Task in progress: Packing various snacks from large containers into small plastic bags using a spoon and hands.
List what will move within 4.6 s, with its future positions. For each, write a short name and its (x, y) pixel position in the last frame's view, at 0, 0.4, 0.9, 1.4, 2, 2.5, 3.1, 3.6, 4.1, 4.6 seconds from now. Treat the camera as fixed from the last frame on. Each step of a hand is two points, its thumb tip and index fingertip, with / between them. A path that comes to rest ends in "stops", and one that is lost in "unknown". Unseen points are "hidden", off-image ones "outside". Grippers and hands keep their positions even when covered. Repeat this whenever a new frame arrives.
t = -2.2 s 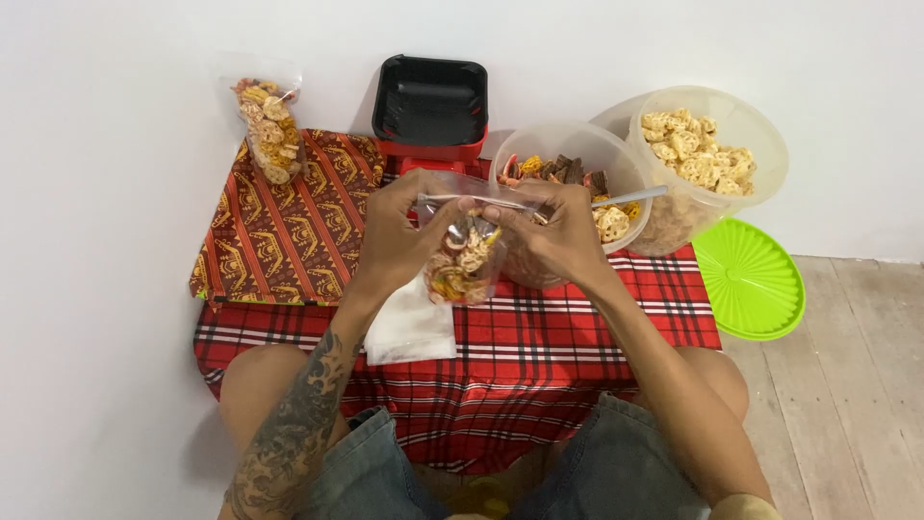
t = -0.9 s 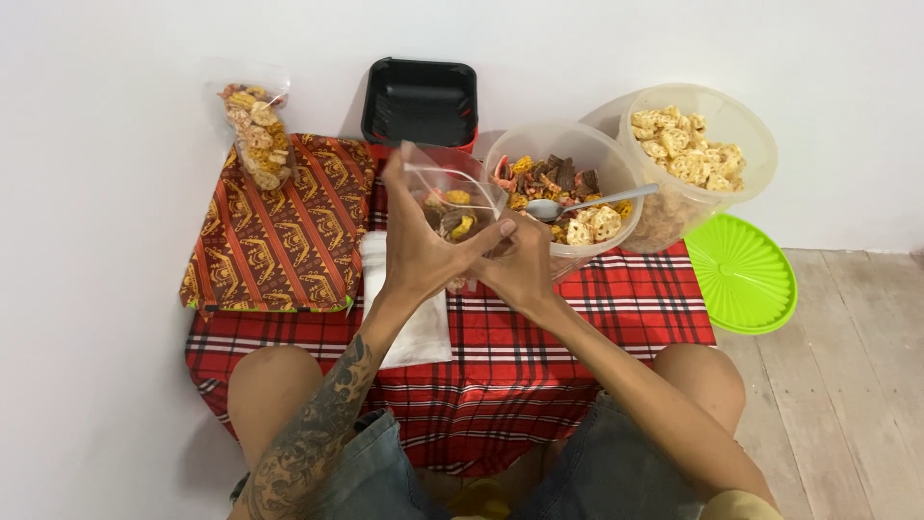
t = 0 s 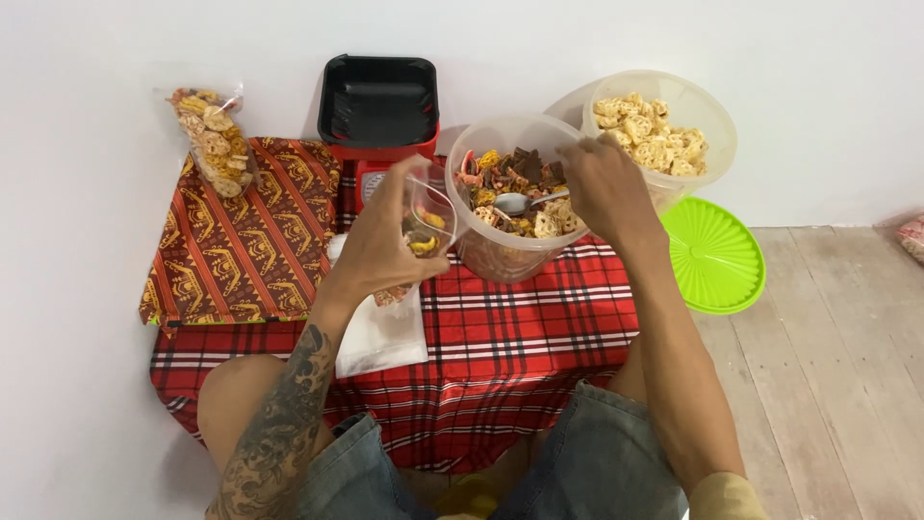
metal spoon: (550, 196) (554, 180) (547, 169) (557, 165) (490, 186) (473, 185) (557, 160) (553, 171) (559, 162) (487, 187)
right hand: (566, 165)/(568, 166) (577, 181)/(575, 175) (552, 152)/(546, 165) (592, 141)/(581, 147) (500, 173)/(495, 175) (500, 173)/(491, 170) (576, 140)/(573, 150) (577, 149)/(568, 157) (601, 138)/(588, 145) (504, 177)/(497, 177)

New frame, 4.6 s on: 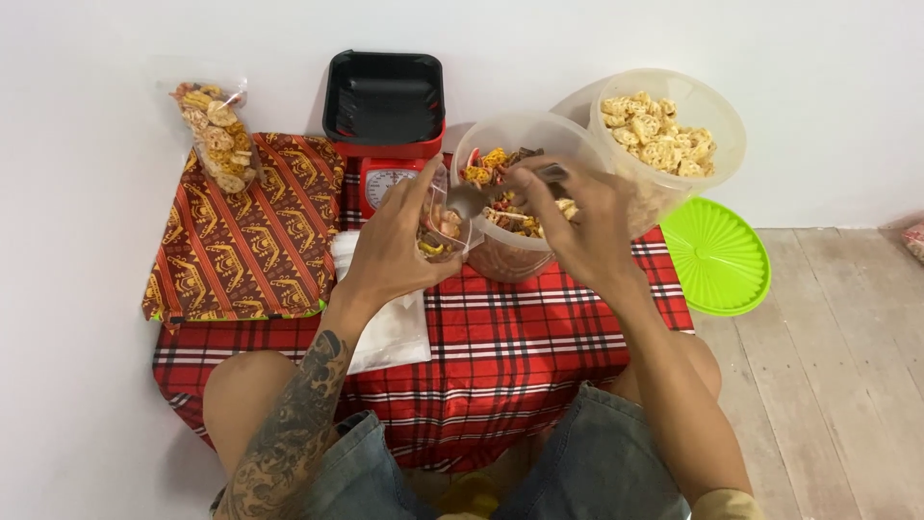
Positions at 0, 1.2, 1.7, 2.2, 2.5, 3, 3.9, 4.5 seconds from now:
metal spoon: (501, 186) (556, 168) (560, 170) (571, 164) (570, 151) (495, 177) (487, 201) (541, 162)
right hand: (515, 176)/(508, 176) (563, 153)/(558, 165) (591, 146)/(581, 155) (607, 142)/(594, 148) (610, 130)/(595, 133) (516, 164)/(506, 159) (508, 183)/(498, 184) (556, 142)/(545, 151)

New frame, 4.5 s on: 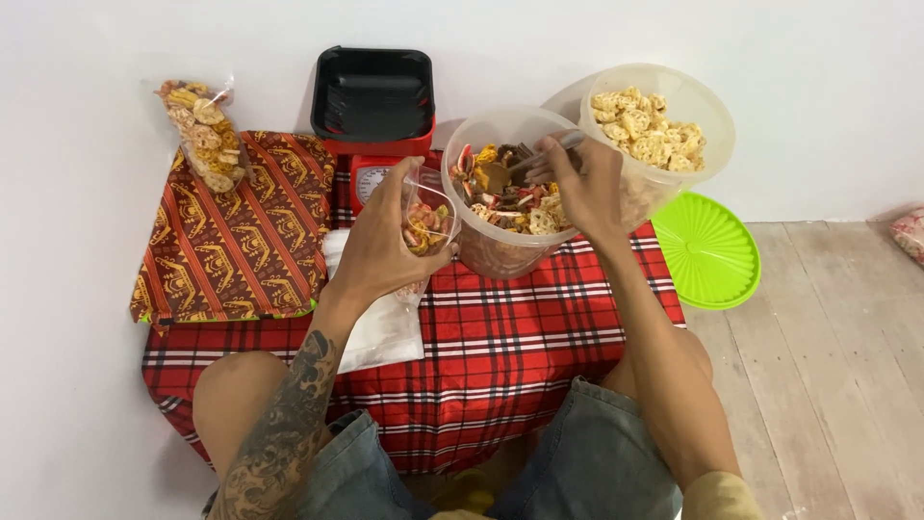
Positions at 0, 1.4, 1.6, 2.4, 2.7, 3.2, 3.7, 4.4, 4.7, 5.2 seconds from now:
metal spoon: (533, 159) (473, 198) (476, 195) (528, 173) (536, 169) (557, 151) (497, 178) (517, 163) (532, 163) (559, 153)
right hand: (547, 139)/(536, 148) (491, 188)/(479, 183) (498, 186)/(486, 183) (541, 154)/(533, 169) (568, 142)/(557, 152) (598, 125)/(584, 134) (516, 162)/(506, 162) (531, 141)/(523, 153) (565, 138)/(553, 149) (598, 127)/(585, 136)

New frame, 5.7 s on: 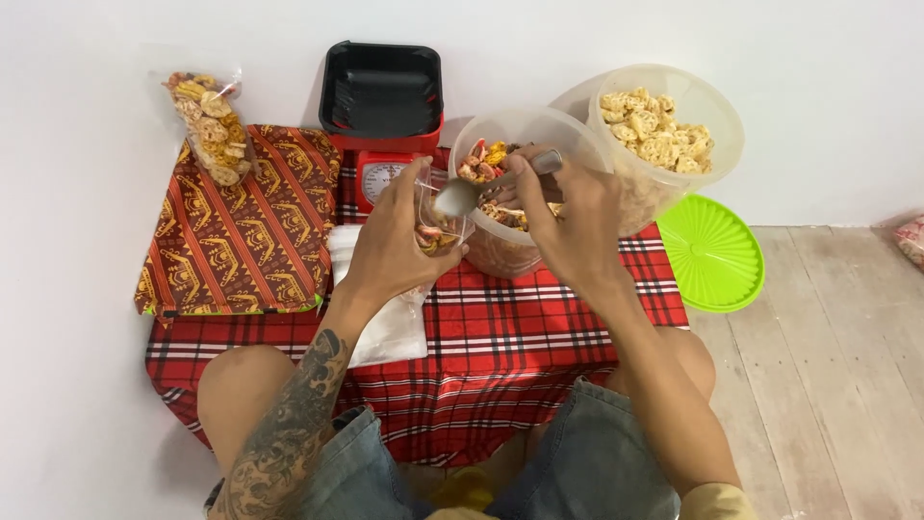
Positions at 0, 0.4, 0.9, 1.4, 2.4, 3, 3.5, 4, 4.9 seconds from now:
clear zip bag of mixed snacks: (436, 230) (434, 229) (436, 227) (428, 218) (425, 215) (425, 216) (426, 215) (427, 217) (421, 210)
metal spoon: (500, 181) (499, 185) (488, 199) (571, 142) (613, 163) (589, 167) (606, 160) (591, 171) (603, 181)
left hand: (466, 254)/(428, 159) (467, 247)/(426, 152) (468, 249)/(432, 154) (461, 244)/(421, 149) (460, 242)/(416, 145) (458, 243)/(414, 147) (460, 244)/(416, 149) (461, 245)/(417, 150) (459, 237)/(396, 146)
right hand: (514, 160)/(507, 161) (523, 169)/(511, 171) (496, 184)/(490, 183) (606, 119)/(589, 124) (632, 138)/(623, 155) (601, 144)/(596, 160) (610, 138)/(609, 146) (604, 154)/(598, 170) (456, 214)/(460, 210)

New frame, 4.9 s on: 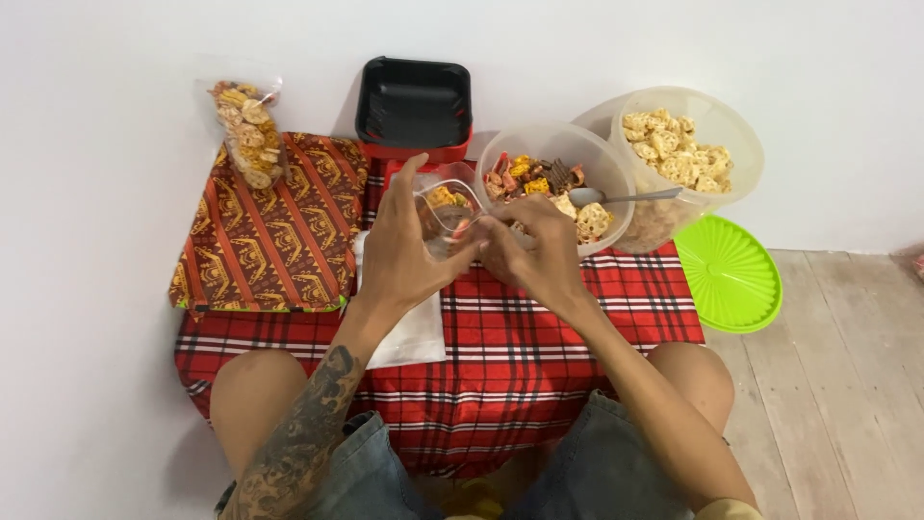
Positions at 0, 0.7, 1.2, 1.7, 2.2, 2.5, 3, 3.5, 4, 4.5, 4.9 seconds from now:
clear zip bag of mixed snacks: (448, 220) (437, 226) (441, 77) (428, 51) (422, 57) (421, 55) (430, 43) (448, 203) (459, 259) (470, 267) (472, 265)
left hand: (483, 247)/(427, 157) (396, 236)/(405, 240) (396, 96)/(399, 93) (388, 58)/(390, 57) (396, 58)/(392, 50) (393, 57)/(390, 45) (386, 27)/(397, 18) (457, 223)/(436, 149) (469, 274)/(451, 215) (483, 290)/(479, 232) (488, 271)/(477, 241)
right hand: (481, 224)/(485, 220) (476, 225)/(480, 220) (488, 83)/(485, 72) (465, 44)/(459, 31) (461, 47)/(457, 35) (459, 51)/(460, 38) (476, 39)/(470, 32) (486, 205)/(487, 199) (502, 263)/(496, 260) (499, 281)/(487, 237) (497, 280)/(485, 236)

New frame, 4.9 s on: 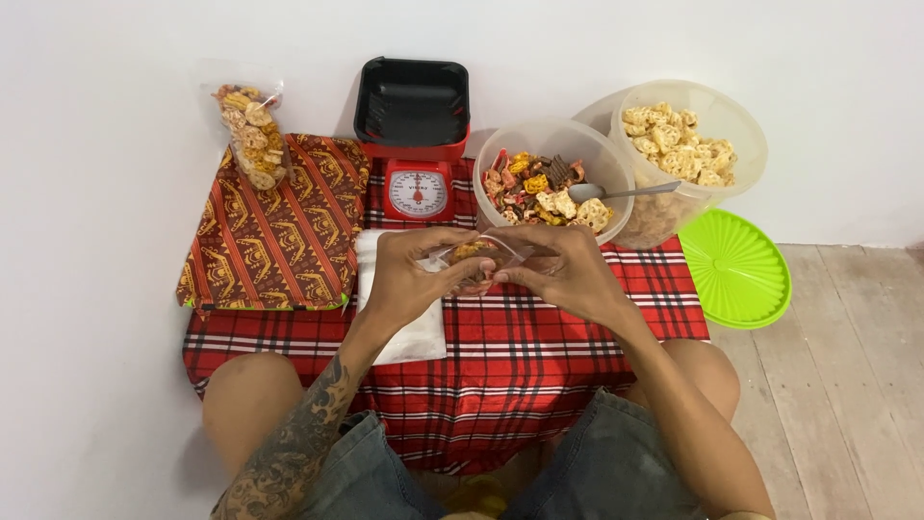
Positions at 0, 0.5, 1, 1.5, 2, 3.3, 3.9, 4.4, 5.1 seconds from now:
clear zip bag of mixed snacks: (475, 263) (475, 267) (477, 272) (470, 262) (472, 277) (486, 290) stops
left hand: (492, 269)/(481, 238) (489, 258)/(483, 246) (489, 258)/(479, 227) (482, 244)/(474, 225) (476, 261)/(484, 226) (493, 296)/(497, 263) (490, 293)/(492, 260) (491, 289)/(490, 272) (493, 284)/(488, 278)
right hand: (501, 277)/(489, 233) (490, 272)/(482, 234) (495, 265)/(488, 213) (489, 251)/(482, 223) (489, 255)/(483, 245) (523, 282)/(516, 272) (513, 278)/(511, 270) (511, 284)/(507, 275) (510, 290)/(509, 282)

